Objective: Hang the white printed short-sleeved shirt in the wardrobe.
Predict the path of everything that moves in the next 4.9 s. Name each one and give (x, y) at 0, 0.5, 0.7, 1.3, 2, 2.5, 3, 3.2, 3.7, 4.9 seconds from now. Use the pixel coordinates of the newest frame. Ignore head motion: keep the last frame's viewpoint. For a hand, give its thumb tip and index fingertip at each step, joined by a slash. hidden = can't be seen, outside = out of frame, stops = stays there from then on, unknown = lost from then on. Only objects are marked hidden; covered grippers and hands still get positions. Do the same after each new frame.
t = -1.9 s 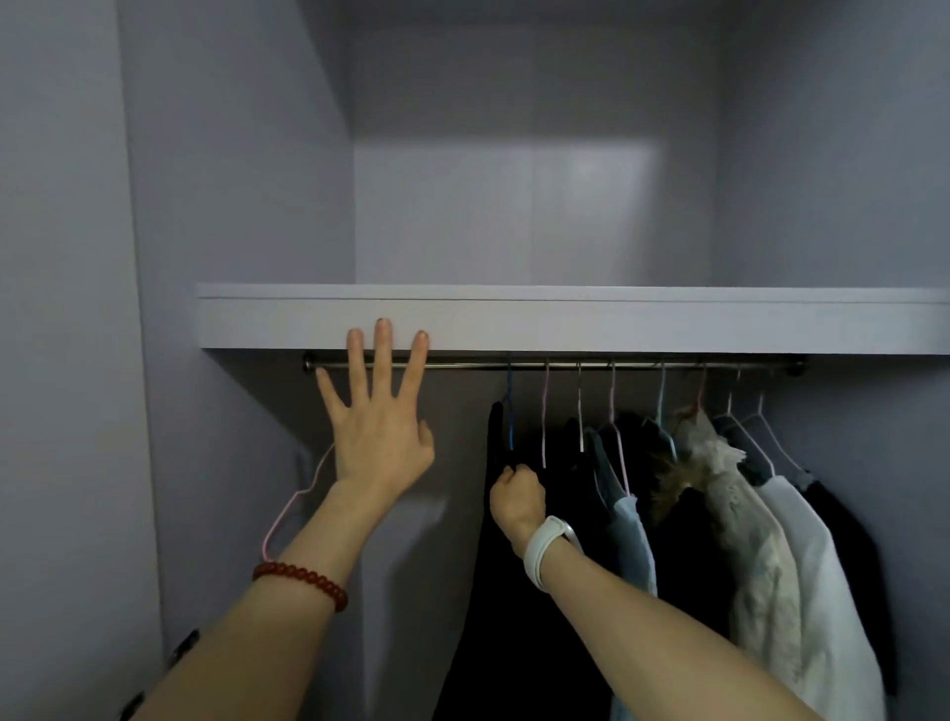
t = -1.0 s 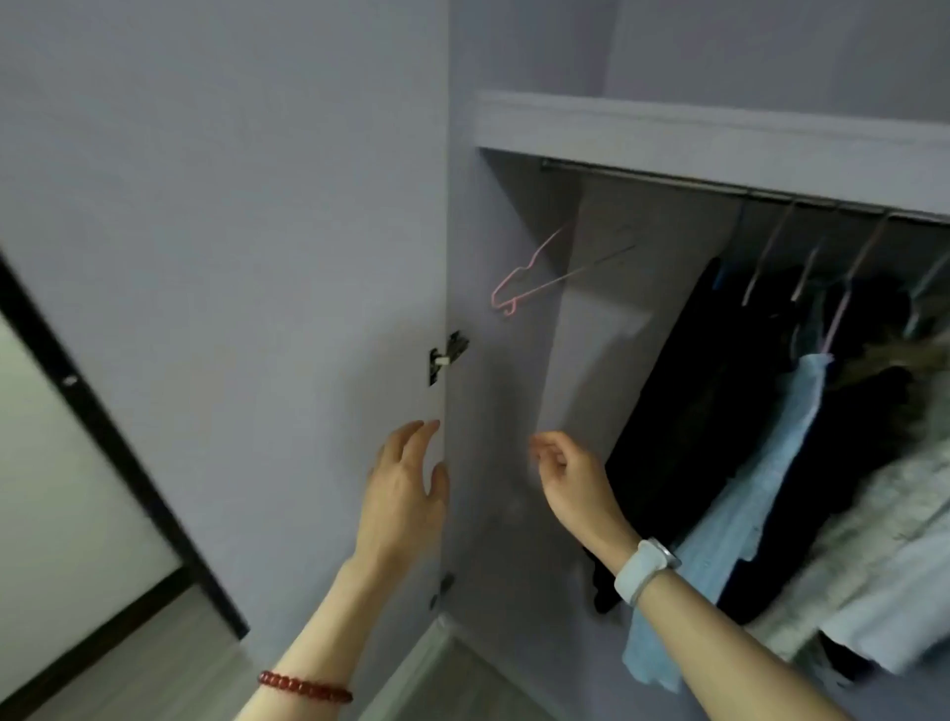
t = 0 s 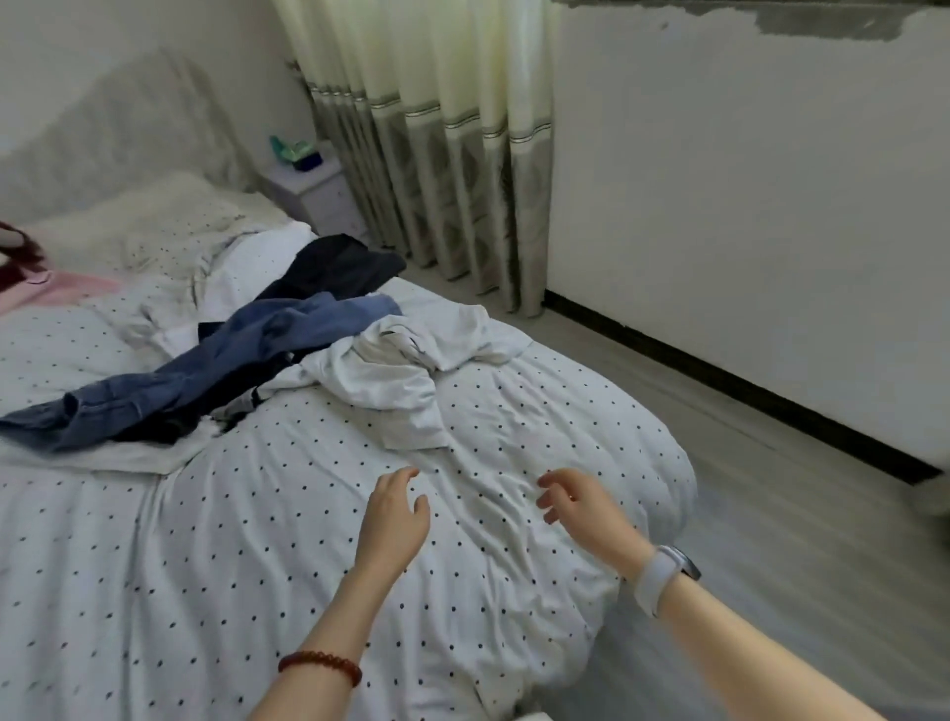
white printed short-sleeved shirt: (401, 364) (404, 368) (401, 368) (432, 422) (441, 435) (542, 430) (902, 563) outside outside outside
left hand: (418, 490)/(416, 464) (388, 393)/(401, 387) (381, 378)/(395, 378) (448, 459)/(446, 468) (476, 413)/(492, 404) (598, 367)/(578, 368) outside outside outside outside
right hand: (555, 481)/(533, 482) (478, 408)/(467, 409) (440, 404)/(443, 359) (501, 450)/(500, 468) (519, 450)/(514, 448) (704, 373)/(690, 360) outside outside unknown

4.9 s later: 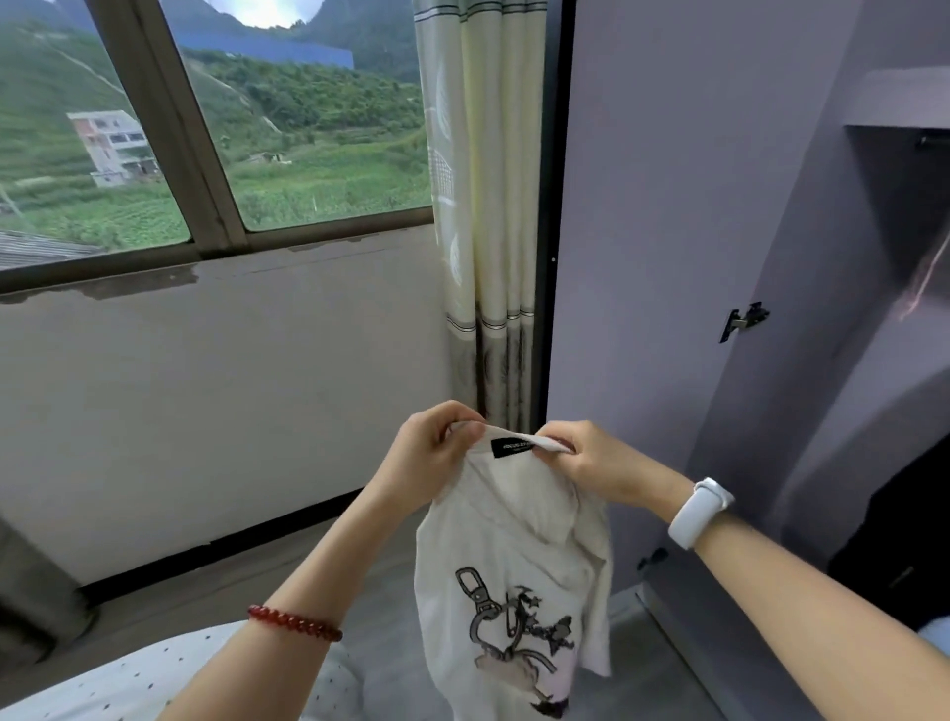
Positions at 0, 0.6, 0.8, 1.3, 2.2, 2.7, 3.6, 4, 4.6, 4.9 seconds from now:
white printed short-sleeved shirt: (508, 572) (649, 514) (704, 472) (760, 373) (735, 398) (675, 482) (701, 479) (692, 480) (694, 464) (706, 471)
pink wire hanger: (926, 275) (926, 275) (926, 275) (926, 275) (914, 278) (906, 460) (888, 296) (825, 419) (733, 336) (718, 398)
left hand: (481, 422)/(488, 434) (661, 415)/(652, 410) (682, 362)/(681, 365) (782, 278)/(783, 276) (732, 314)/(735, 312) (698, 378)/(700, 378) (685, 374)/(689, 377) (677, 374)/(682, 378) (694, 355)/(696, 356) (630, 370)/(644, 368)
right hand: (537, 447)/(537, 465) (802, 435)/(786, 439) (849, 396)/(826, 391) (934, 312)/(945, 308) (847, 361)/(855, 347) (852, 411)/(845, 418) outside/(935, 335) (844, 400)/(808, 378) (820, 365)/(823, 357) (798, 379)/(792, 370)

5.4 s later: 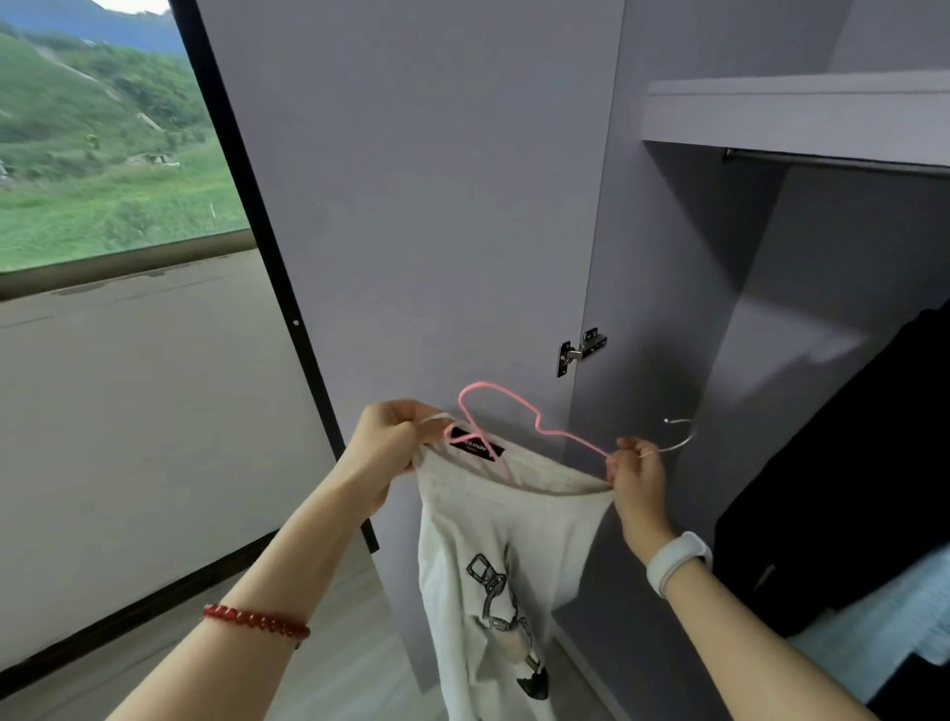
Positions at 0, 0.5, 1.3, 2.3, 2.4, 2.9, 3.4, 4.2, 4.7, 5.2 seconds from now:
white printed short-sleeved shirt: (502, 557) (490, 588) (493, 583) (507, 595) (518, 597) (509, 588) (524, 570) (654, 587) (646, 556) (648, 551)
pink wire hanger: (542, 443) (505, 428) (532, 461) (553, 465) (544, 463) (530, 449) (559, 428) (700, 419) (707, 386) (723, 406)
left hand: (444, 426)/(449, 432) (392, 421)/(396, 423) (366, 440)/(371, 424) (468, 493)/(463, 440) (482, 470)/(472, 460) (440, 475)/(443, 477) (470, 439)/(478, 432) (570, 424)/(574, 430) (573, 403)/(580, 405) (586, 400)/(595, 400)
right hand: (623, 460)/(616, 443) (607, 437)/(599, 426) (589, 448)/(583, 437) (578, 442)/(564, 451) (559, 439)/(546, 441) (679, 480)/(669, 488) (717, 494)/(712, 497) (910, 577)/(947, 591) (895, 600)/(901, 594) (830, 519)/(841, 534)

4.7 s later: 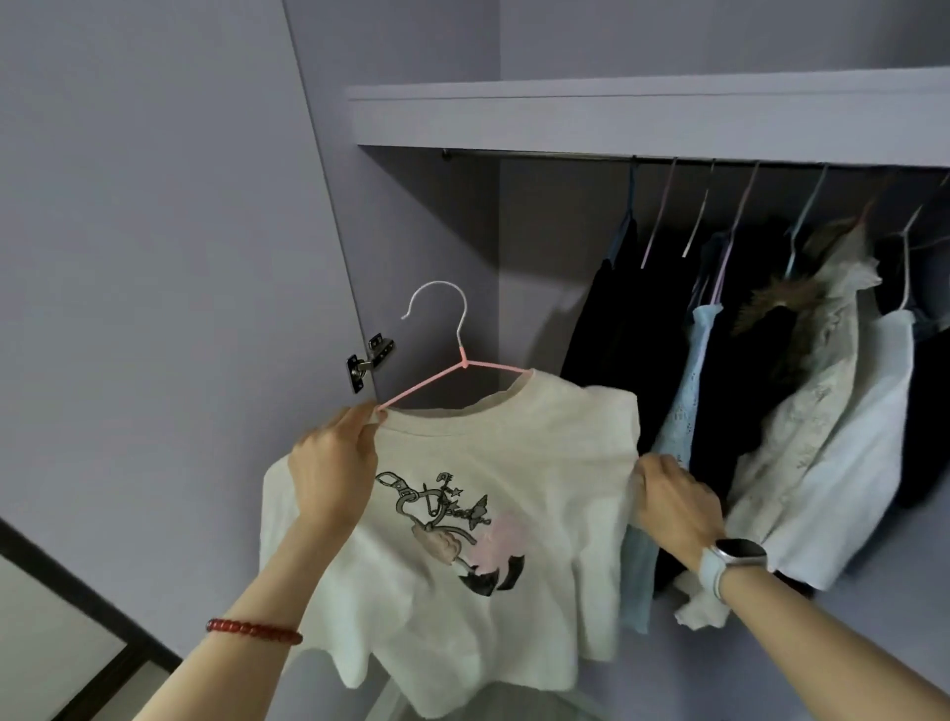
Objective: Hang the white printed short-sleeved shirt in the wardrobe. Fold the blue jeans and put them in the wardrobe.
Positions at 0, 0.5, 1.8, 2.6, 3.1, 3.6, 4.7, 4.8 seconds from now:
white printed short-sleeved shirt: (468, 535) (468, 531) (494, 368) (515, 384) (463, 395) (463, 395) hidden hidden
pink wire hanger: (463, 367) (480, 381) (518, 198) (524, 203) (510, 225) hidden hidden hidden
left hand: (364, 419)/(373, 417) (379, 410)/(389, 406) (478, 209)/(488, 126) (479, 254)/(477, 191) (362, 508)/(370, 476) outside unknown
right hand: (641, 477)/(643, 470) (588, 437)/(599, 444) (569, 285)/(571, 293) (538, 311)/(551, 291) (453, 528)/(445, 519) outside unknown

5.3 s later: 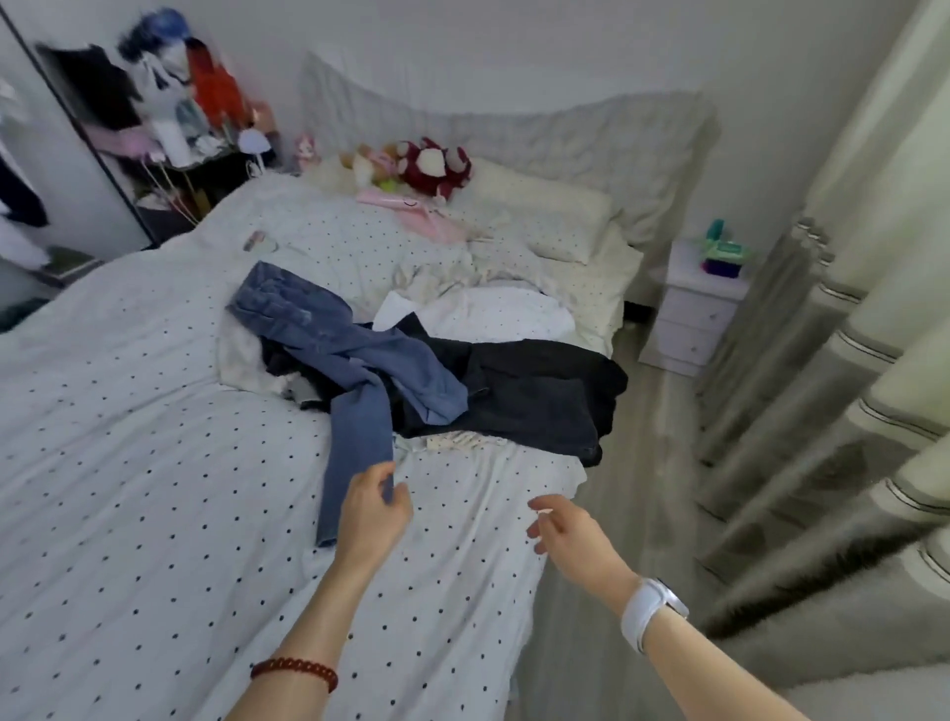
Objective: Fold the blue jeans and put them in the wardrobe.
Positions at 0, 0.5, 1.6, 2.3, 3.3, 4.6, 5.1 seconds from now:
blue jeans: (344, 357) (345, 330) (389, 360) (408, 329) (416, 248) (258, 417) (253, 467)
left hand: (399, 483)/(392, 462) (375, 364)/(339, 377) (363, 368)/(347, 375) (361, 309)/(342, 321) (421, 230)/(397, 195) (48, 372)/(24, 392) (215, 501)/(215, 506)
right hand: (543, 513)/(526, 503) (422, 352)/(421, 345) (350, 328)/(355, 313) (432, 282)/(443, 275) (386, 191)/(383, 195) (212, 350)/(186, 353) (241, 432)/(230, 433)

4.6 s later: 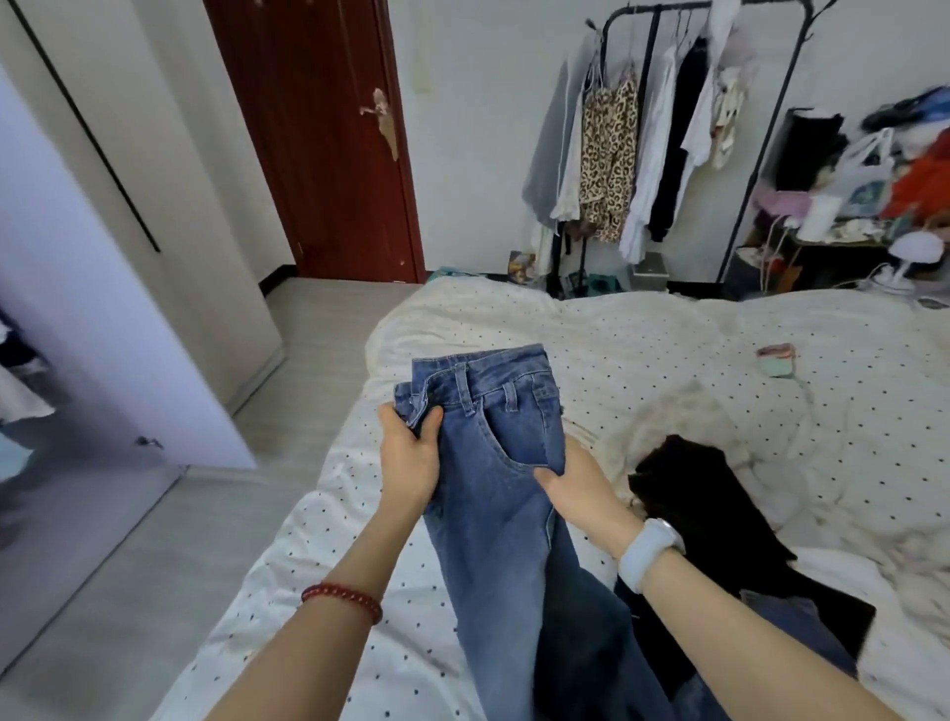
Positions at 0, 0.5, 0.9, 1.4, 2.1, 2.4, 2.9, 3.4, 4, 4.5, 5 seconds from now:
blue jeans: (512, 550) (512, 542) (534, 568) (556, 580) outside (635, 717) outside outside outside outside outside
left hand: (433, 404)/(413, 405) (472, 534)/(472, 535) (510, 616)/(503, 610) (614, 683)/(594, 621) (652, 669)/(619, 619) outside outside outside outside outside outside
right hand: (540, 472)/(527, 452) (534, 516)/(533, 505) (555, 686)/(567, 647) (735, 706)/(702, 633) outside outside outside outside outside outside outside

